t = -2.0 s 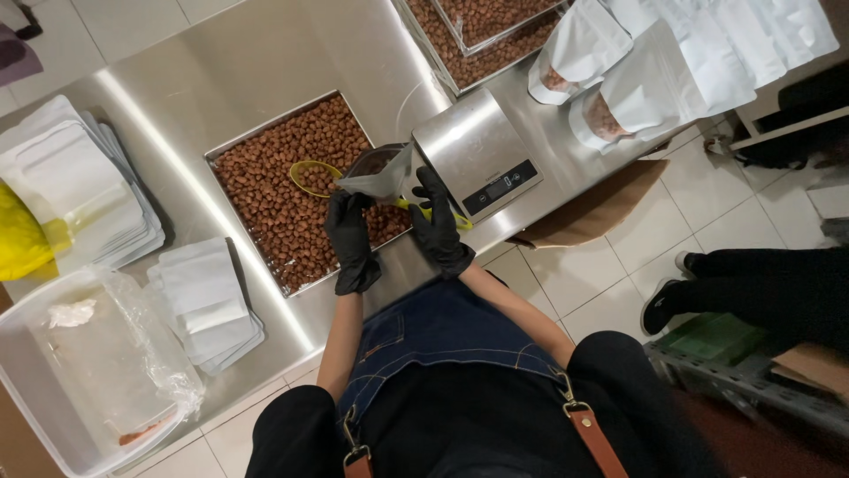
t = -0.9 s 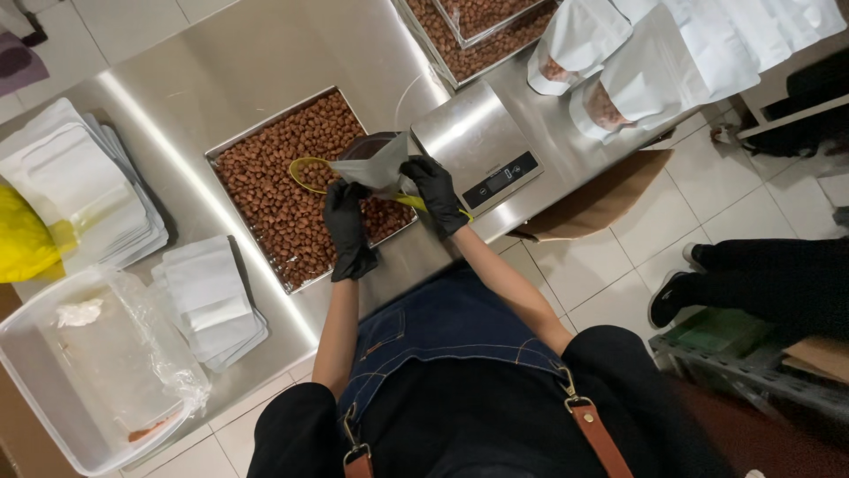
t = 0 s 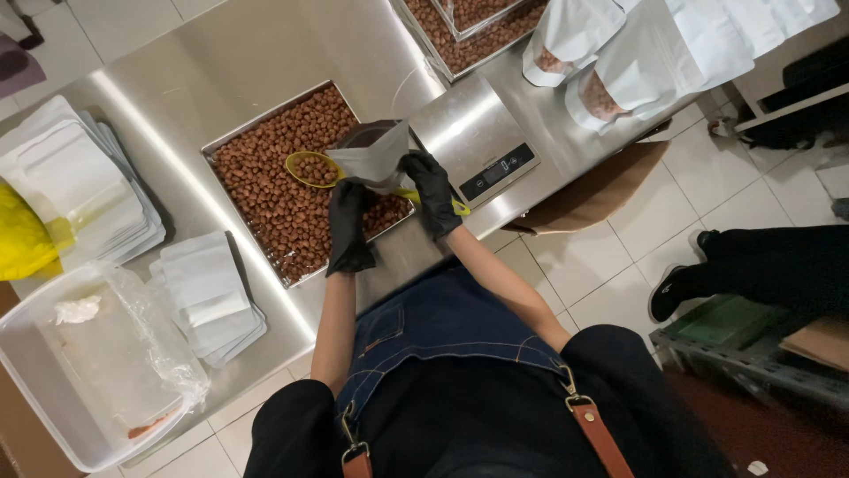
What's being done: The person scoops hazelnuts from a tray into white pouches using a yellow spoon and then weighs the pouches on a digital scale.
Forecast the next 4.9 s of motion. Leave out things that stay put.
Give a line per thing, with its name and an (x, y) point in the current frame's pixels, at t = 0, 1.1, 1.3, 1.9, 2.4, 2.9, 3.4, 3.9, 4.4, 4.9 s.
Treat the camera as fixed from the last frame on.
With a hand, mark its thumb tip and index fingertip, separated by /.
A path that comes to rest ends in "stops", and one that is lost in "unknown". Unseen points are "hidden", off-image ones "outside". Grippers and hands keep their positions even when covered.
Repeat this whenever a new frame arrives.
white stand-up pouch with window: (373, 155) (368, 124) (369, 127) (370, 127) (345, 139) (313, 135) (324, 136) (427, 112) (468, 105) (471, 97)
left hand: (358, 184)/(359, 181) (366, 176)/(360, 181) (359, 176)/(355, 182) (366, 176)/(354, 166) (339, 177)/(331, 167) (347, 182)/(323, 167) (348, 185)/(321, 170) (412, 166)/(408, 148) (451, 136)/(446, 132) (446, 125)/(446, 121)
right hand: (423, 162)/(417, 151) (402, 161)/(408, 138) (403, 162)/(411, 139) (408, 160)/(412, 141) (390, 164)/(389, 139) (385, 190)/(379, 172) (396, 188)/(386, 171) (451, 137)/(452, 125) (490, 117)/(491, 102) (489, 111)/(488, 98)

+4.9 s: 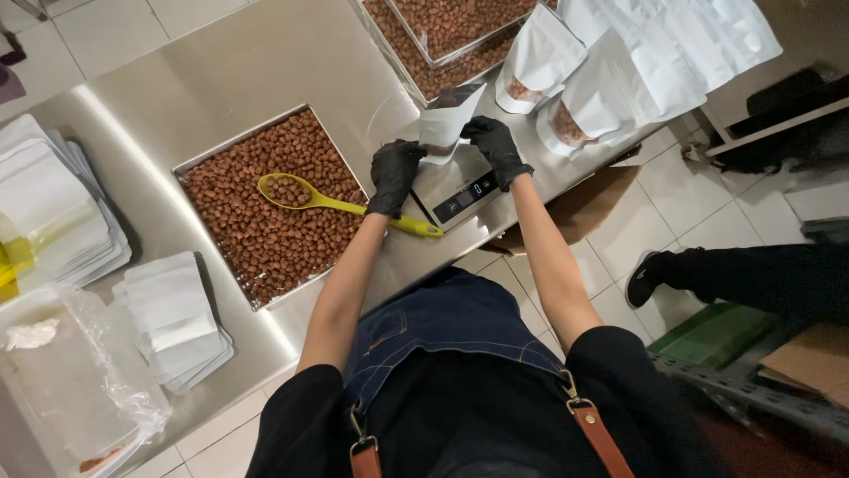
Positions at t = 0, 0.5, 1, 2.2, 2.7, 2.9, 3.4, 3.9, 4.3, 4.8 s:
white stand-up pouch with window: (447, 122) (448, 135) (448, 135) (448, 135) (448, 135) (448, 135) (448, 135) (465, 125) (466, 128) (466, 132)
long yellow spoon: (349, 207) (349, 207) (349, 212) (347, 201) (335, 210) (350, 207) (570, 103) (600, 25) (593, 4) (569, 8)
left hand: (423, 148)/(423, 144) (369, 182)/(364, 163) (315, 238)/(305, 221) (290, 218)/(268, 198) (237, 220)/(217, 200) (211, 223)/(219, 200) (413, 145)/(414, 117) (456, 121)/(461, 96) (461, 131)/(475, 101) (470, 129)/(480, 105)
right hand: (465, 135)/(464, 124) (432, 201)/(429, 190) (359, 223)/(348, 206) (330, 187)/(322, 175) (292, 210)/(302, 196) (314, 194)/(322, 193) (533, 92)/(524, 89) (556, 39)/(538, 41) (543, 27)/(524, 30) (531, 26)/(515, 33)

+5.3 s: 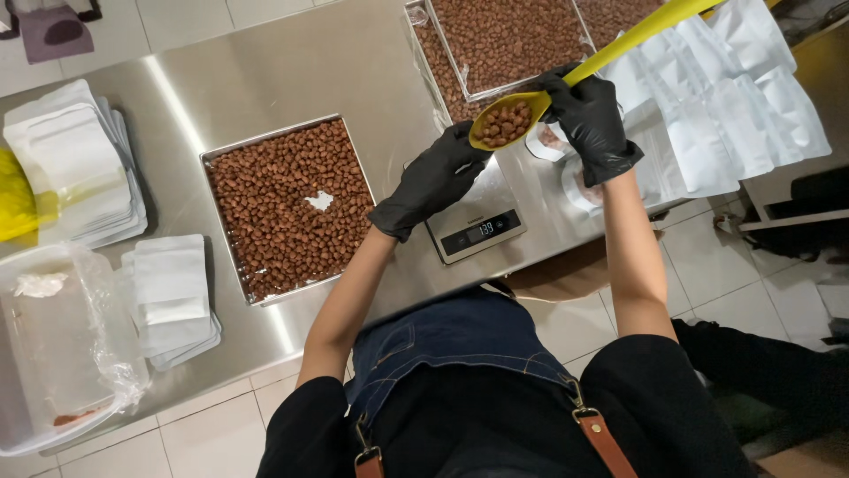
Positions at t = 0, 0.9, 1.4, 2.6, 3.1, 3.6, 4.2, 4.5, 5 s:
long yellow spoon: (586, 68) (556, 65) (556, 68) (624, 37) (640, 22) (645, 23) (632, 29) (622, 33) (600, 49)
left hand: (483, 162)/(493, 156) (483, 165)/(487, 163) (484, 166)/(487, 165) (478, 151)/(487, 141) (477, 131)/(484, 107) (467, 122)/(483, 102) (468, 127)/(483, 101) (469, 127)/(483, 104) (466, 130)/(476, 112)
right hand: (551, 78)/(536, 86) (523, 87)/(512, 87) (523, 88)/(512, 90) (538, 59)/(533, 68) (535, 56)/(534, 54) (544, 49)/(539, 53) (546, 41)/(540, 42) (542, 45)/(536, 41) (518, 71)/(513, 61)

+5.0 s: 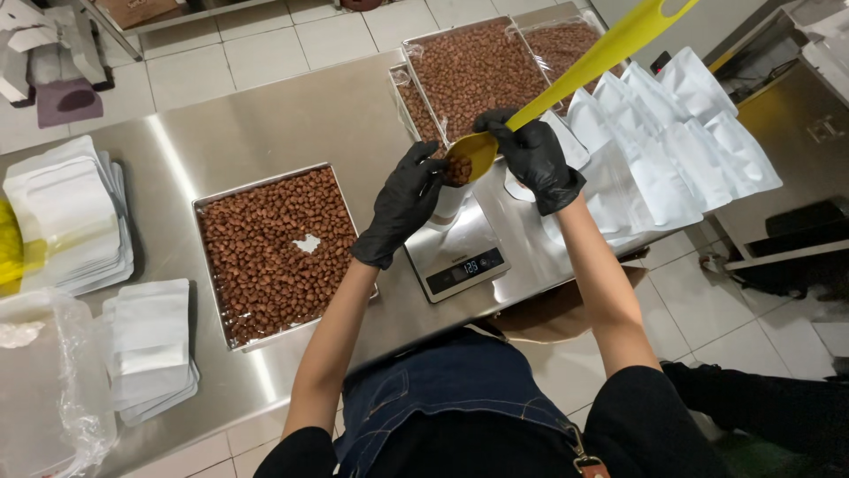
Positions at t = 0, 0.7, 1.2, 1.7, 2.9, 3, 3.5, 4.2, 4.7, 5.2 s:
white stand-up pouch with window: (451, 199) (451, 196) (448, 191) (448, 191) (448, 191) (448, 191) (448, 192) (449, 191) (408, 208) (362, 223)
long yellow spoon: (544, 102) (547, 137) (566, 133) (353, 284) (279, 261) (278, 263) (279, 256) stops
left hand: (441, 177)/(449, 160) (440, 178)/(446, 161) (410, 161)/(411, 149) (257, 218)/(253, 215) (270, 228)/(256, 208) (274, 223)/(258, 200) (452, 216)/(419, 154) (466, 184)/(449, 172) (420, 176)/(407, 175) (358, 215)/(345, 216)
right hand: (481, 124)/(477, 116) (476, 141)/(470, 136) (494, 124)/(487, 120) (341, 250)/(330, 237) (292, 267)/(286, 245) (319, 255)/(316, 238) (454, 202)/(480, 148) (455, 179)/(459, 164) (407, 210)/(411, 194) (354, 219)/(357, 208)

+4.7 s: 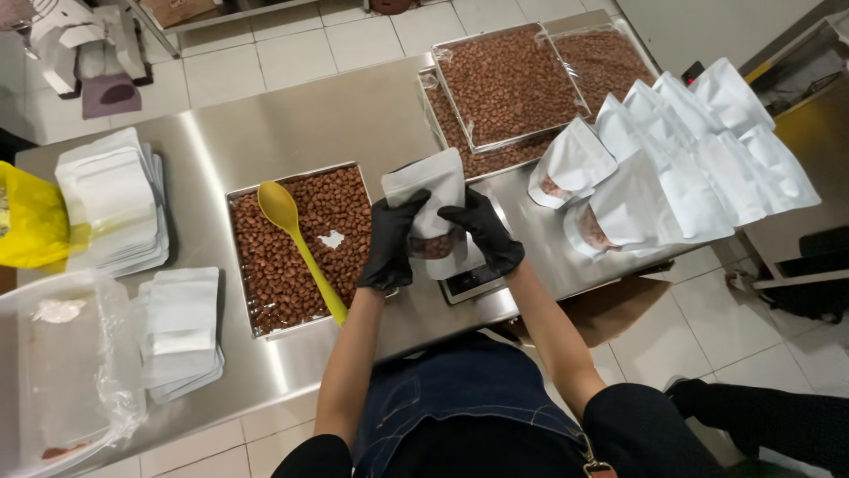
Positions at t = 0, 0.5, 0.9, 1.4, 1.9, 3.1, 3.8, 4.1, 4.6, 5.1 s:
white stand-up pouch with window: (430, 212) (383, 225) (363, 220) (364, 211) stops
left hand: (445, 182)/(431, 180) (381, 218)/(368, 218) (348, 199)/(342, 211) (331, 185)/(329, 186) (338, 181)/(324, 172) (335, 191)/(333, 165) (340, 184)/(329, 167) (342, 183)/(332, 169) (340, 175)/(328, 165) (335, 180)/(335, 170)
right hand: (430, 215)/(434, 199) (377, 222)/(380, 211) (350, 210)/(359, 202) (353, 183)/(360, 179) (348, 174)/(356, 174) (344, 174)/(351, 165) (332, 173)/(345, 165) (338, 175)/(352, 170) (348, 168)/(359, 163) (355, 173)/(363, 160)

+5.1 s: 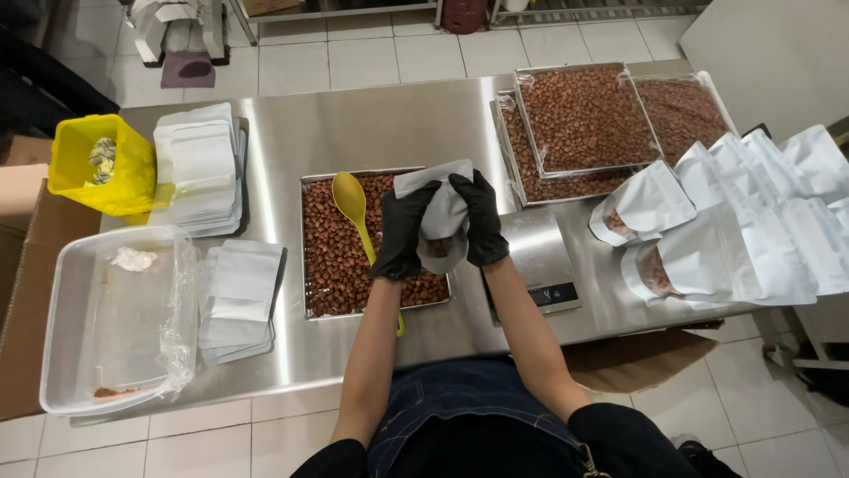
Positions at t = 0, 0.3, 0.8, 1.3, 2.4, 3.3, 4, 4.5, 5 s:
white stand-up pouch with window: (439, 214) (439, 214) (439, 216) (436, 216) (431, 211) (451, 199) (649, 241) (659, 226) (647, 217)
left hand: (431, 178)/(429, 169) (433, 177)/(423, 166) (432, 176)/(423, 174) (404, 191)/(396, 174) (415, 194)/(420, 179) (417, 186)/(405, 168) (628, 242)/(631, 233) (649, 225)/(645, 208) (631, 211)/(633, 199)
right hand: (443, 175)/(450, 164) (461, 186)/(455, 174) (442, 180)/(444, 171) (437, 178)/(441, 171) (460, 188)/(446, 176) (483, 197)/(479, 171) (637, 274)/(646, 259) (669, 257)/(658, 251) (665, 250)/(658, 241)

